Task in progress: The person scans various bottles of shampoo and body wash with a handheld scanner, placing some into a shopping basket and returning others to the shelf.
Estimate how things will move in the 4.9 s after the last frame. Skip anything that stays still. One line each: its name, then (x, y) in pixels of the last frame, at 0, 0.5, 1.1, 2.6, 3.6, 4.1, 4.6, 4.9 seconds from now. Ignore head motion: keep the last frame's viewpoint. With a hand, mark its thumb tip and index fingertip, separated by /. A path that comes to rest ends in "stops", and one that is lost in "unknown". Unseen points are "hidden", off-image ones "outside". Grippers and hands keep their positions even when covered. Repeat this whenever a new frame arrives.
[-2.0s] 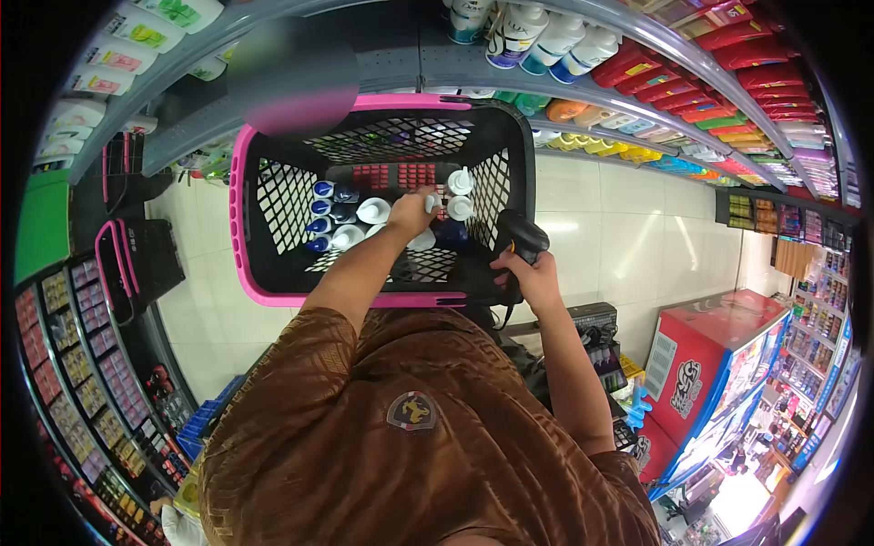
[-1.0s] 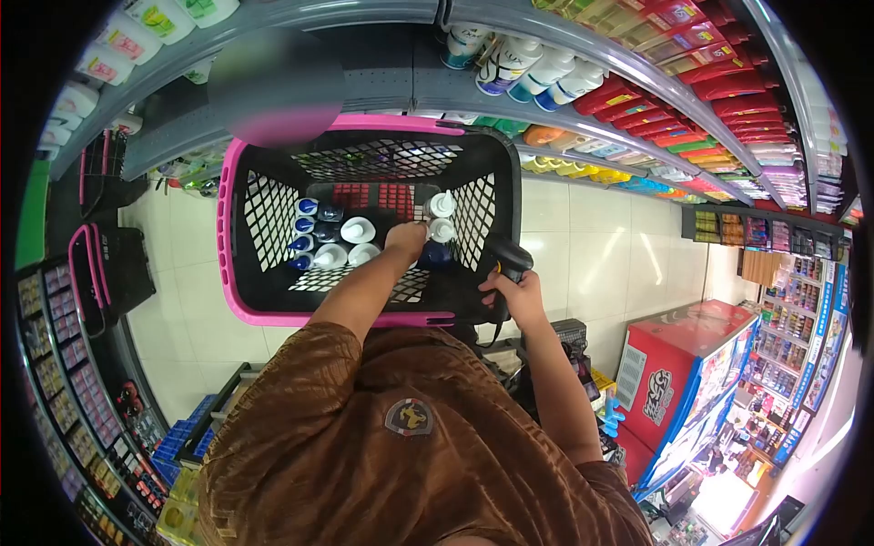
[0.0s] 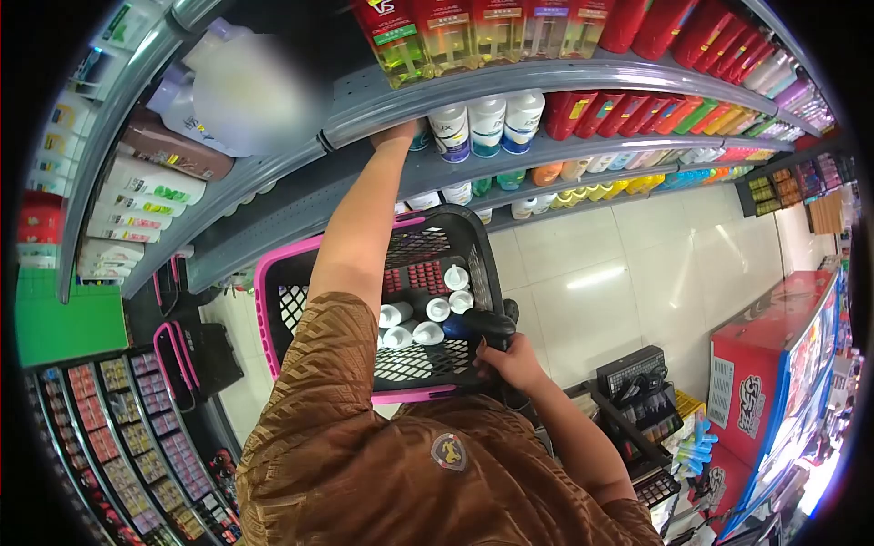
white and teal Dove pump bottle: (418, 134) (387, 192) (360, 320) (413, 313) stops
white and purple Lux pump bottle: (451, 132) (451, 132) (451, 132) (451, 132) (454, 134) (441, 137) (376, 254) (379, 286)
left hand: (414, 93)/(395, 87) (384, 232)/(367, 189) (341, 301)/(343, 286) (386, 251)/(381, 240) (458, 87)/(439, 73) (455, 127)/(425, 110) (311, 240)/(341, 236) (372, 276)/(366, 261)

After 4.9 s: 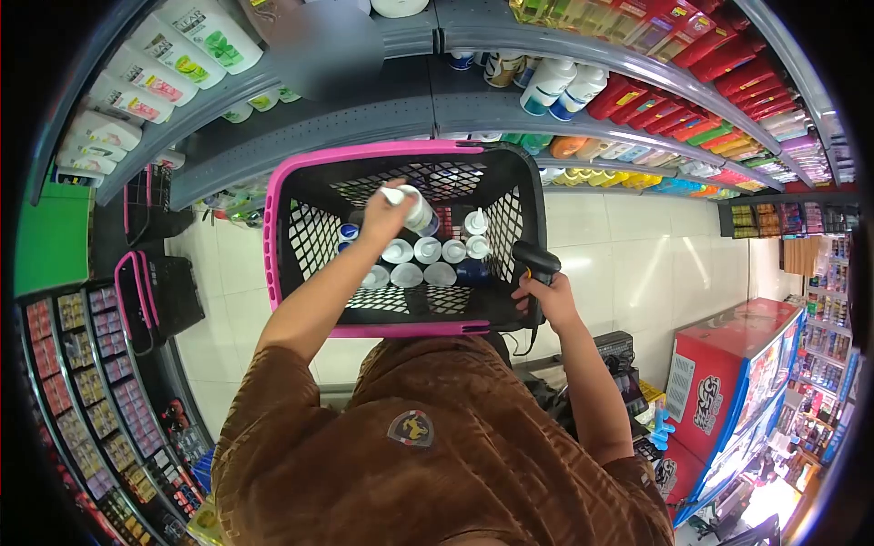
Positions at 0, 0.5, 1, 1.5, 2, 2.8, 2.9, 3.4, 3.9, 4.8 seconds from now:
black handheld barcode scanner: (535, 265) (534, 265) (534, 264) (534, 265) (538, 268) (623, 271) (620, 265) (632, 216) (565, 190) (540, 227)
white and purple Lux pump bottle: (415, 210) (451, 223) stops
white and teal Dove pump bottle: (548, 86) (548, 86) (548, 86) (548, 86) (548, 86) (554, 91) (560, 92) (551, 167) (491, 206) (469, 201)
left hand: (415, 196)/(406, 182) (463, 231)/(454, 209) (460, 237)/(444, 213) (444, 245)/(440, 229) (485, 230)/(481, 215) (560, 73)/(539, 50) (563, 67)/(541, 47) (500, 131)/(507, 138) (450, 187)/(435, 166) (480, 210)/(466, 183)
right hand: (524, 280)/(522, 280) (524, 282)/(522, 284) (524, 282)/(523, 283) (523, 281)/(521, 282) (529, 287)/(527, 287) (616, 284)/(614, 284) (614, 278)/(612, 277) (633, 214)/(618, 219) (562, 194)/(544, 196) (532, 239)/(530, 242)

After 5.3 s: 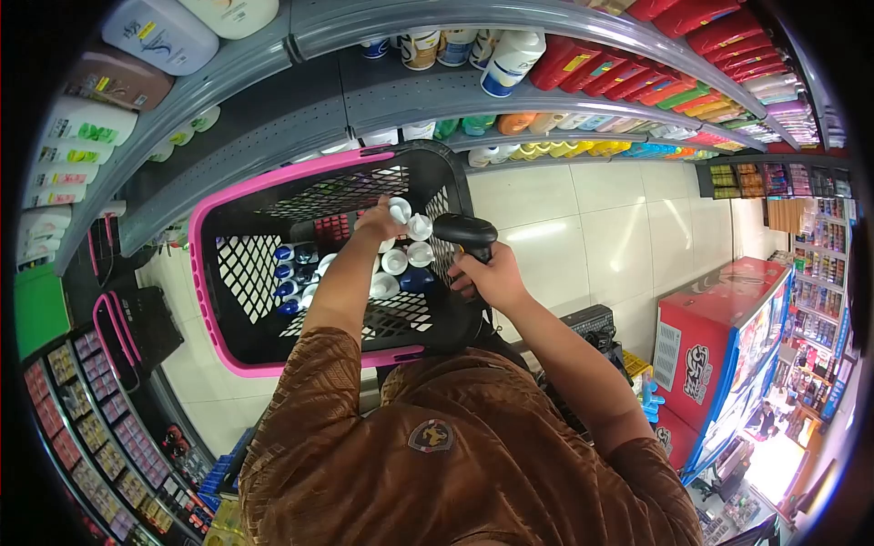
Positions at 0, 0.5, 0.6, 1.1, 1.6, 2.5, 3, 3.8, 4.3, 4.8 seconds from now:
black handheld barcode scanner: (467, 236) (469, 235) (469, 236) (468, 235) (465, 238) (468, 234) (384, 281) (326, 333) (330, 358) (326, 329)
white and blue Dove pump bottle: (512, 63) (512, 63) (512, 63) (512, 63) (512, 63) (512, 63) (512, 63) (512, 63) (511, 61) (572, 118)
left hand: (408, 231)/(382, 197) (400, 236)/(363, 210) (400, 237)/(364, 209) (354, 219)/(344, 207) unknown
right hand: (458, 257)/(459, 255) (460, 259)/(459, 256) (460, 258)/(459, 256) (460, 257)/(460, 254) (459, 255)/(456, 255) (485, 250)/(457, 250) (737, 436)/(691, 397) (744, 326)/(718, 313) (504, 63)/(545, 41) (578, 133)/(610, 108)

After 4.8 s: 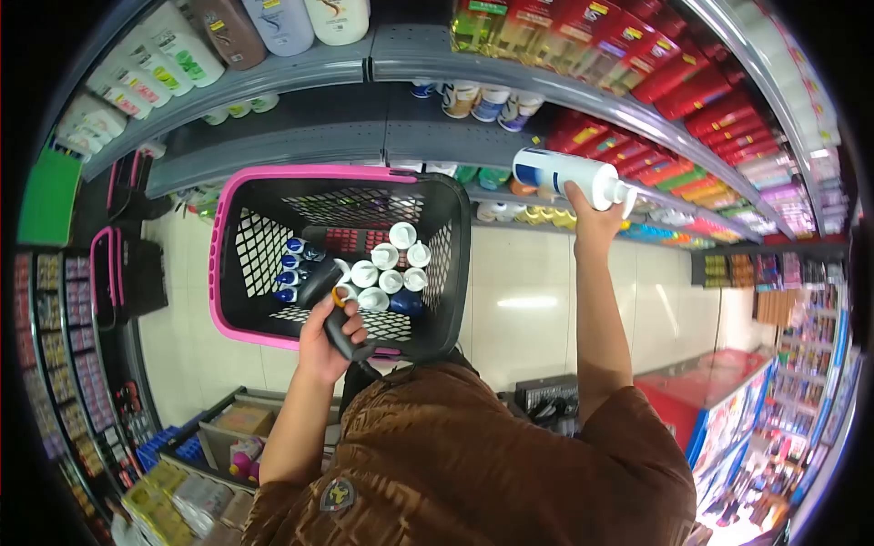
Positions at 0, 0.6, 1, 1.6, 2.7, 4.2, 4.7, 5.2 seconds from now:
black handheld barcode scanner: (326, 298) (290, 325) (241, 394) (235, 356) (212, 295) (207, 299) stops
white and teal Dove pump bottle: (403, 235) (403, 235) (403, 235) (403, 235) (403, 235) (403, 235) (364, 248) (376, 234)
white and blue Dove pump bottle: (568, 177) (367, 373) (345, 379) (358, 325) (340, 243) (398, 240) (403, 235) (403, 235)
left hand: (326, 297)/(342, 292) (288, 344)/(326, 340) (280, 404)/(257, 375) (268, 363)/(236, 301) (219, 299)/(224, 305) (220, 308)/(220, 302) stops
right hand: (568, 187)/(599, 172) (342, 436)/(377, 363) (429, 415)/(399, 349) (413, 306)/(389, 285) (313, 240)/(336, 221) (365, 259)/(376, 246) (352, 258)/(363, 236) (369, 237)/(375, 226)

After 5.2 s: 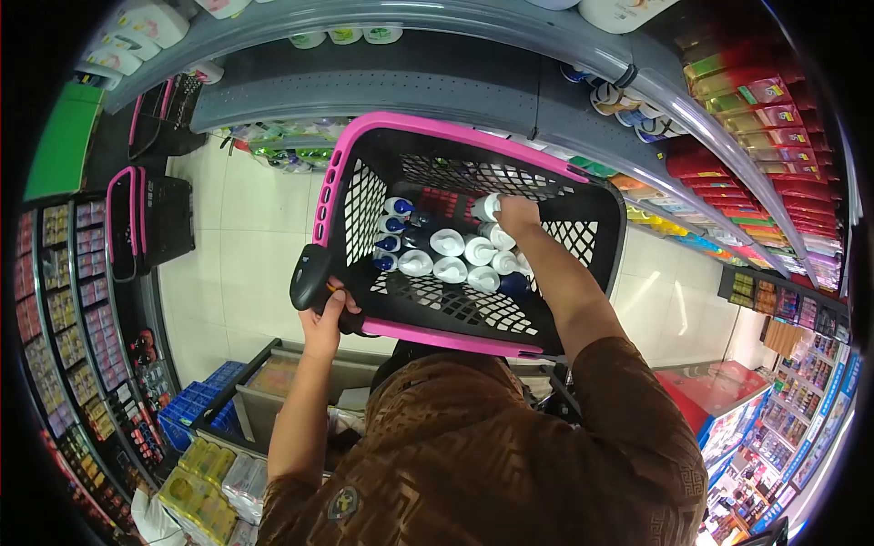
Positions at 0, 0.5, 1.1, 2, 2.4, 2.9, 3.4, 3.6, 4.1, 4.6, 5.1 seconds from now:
black handheld barcode scanner: (315, 283) (315, 280) (320, 275) (325, 271) (349, 261) (334, 264) (338, 275) (338, 276) (338, 277) (372, 281) (526, 321)
white and purple Lux pump bottle: (658, 128) (658, 128) (658, 128) (682, 163) (631, 239) (490, 210) (468, 219) stops
left hand: (342, 291)/(337, 282) (341, 289)/(337, 281) (341, 282)/(339, 276) (345, 279)/(342, 273) (368, 272)/(368, 266) (352, 290)/(351, 278) (354, 300)/(351, 281) (354, 298)/(350, 277) (355, 304)/(354, 282) (380, 311)/(380, 295) (504, 366)/(513, 348)
right hand: (495, 214)/(500, 203) (494, 224)/(508, 202) (692, 119)/(696, 117) (709, 174)/(706, 170) (694, 259)/(671, 246) (513, 194)/(517, 189) (458, 218)/(484, 206) (462, 221)/(485, 218) (469, 231)/(484, 220) (372, 345)/(398, 299) (508, 354)/(529, 328)

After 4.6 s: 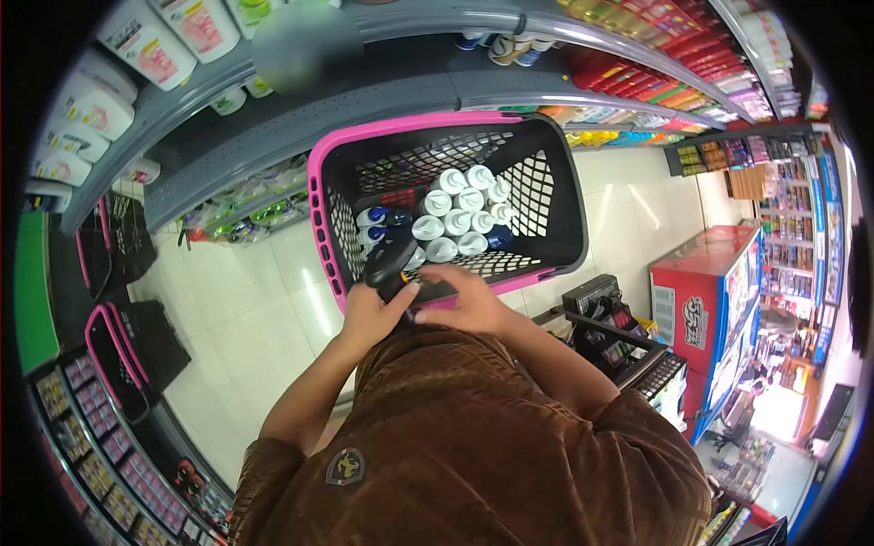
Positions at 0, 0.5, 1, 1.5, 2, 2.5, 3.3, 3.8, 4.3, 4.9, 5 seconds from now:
black handheld barcode scanner: (395, 266) (533, 237) (598, 223) (616, 242) (623, 238) (615, 243) (573, 225) (570, 227) (567, 227) (577, 220) (589, 214)
white and gold Lux pump bottle: (507, 51) (507, 51) (507, 51) (507, 51) (522, 50) (508, 54) (423, 170) (412, 193) (418, 184) (462, 168) (462, 168)
left hand: (413, 289)/(405, 277) (537, 278)/(535, 263) (539, 95)/(525, 68) (550, 25)/(538, 11) (539, 22)/(529, 10) (506, 30)/(479, 26) (437, 172)/(432, 146) (425, 194)/(412, 176) (426, 183)/(404, 174) (460, 133)/(460, 130) (525, 102)/(524, 93)
right hand: (422, 318)/(424, 270) (534, 269)/(538, 242) (604, 245)/(603, 240) (627, 266)/(623, 251) (632, 258)/(629, 247) (619, 261)/(619, 254) (573, 239)/(569, 244) (570, 240)/(567, 245) (567, 240)/(565, 245) (588, 238)/(580, 240) (600, 232)/(591, 233)

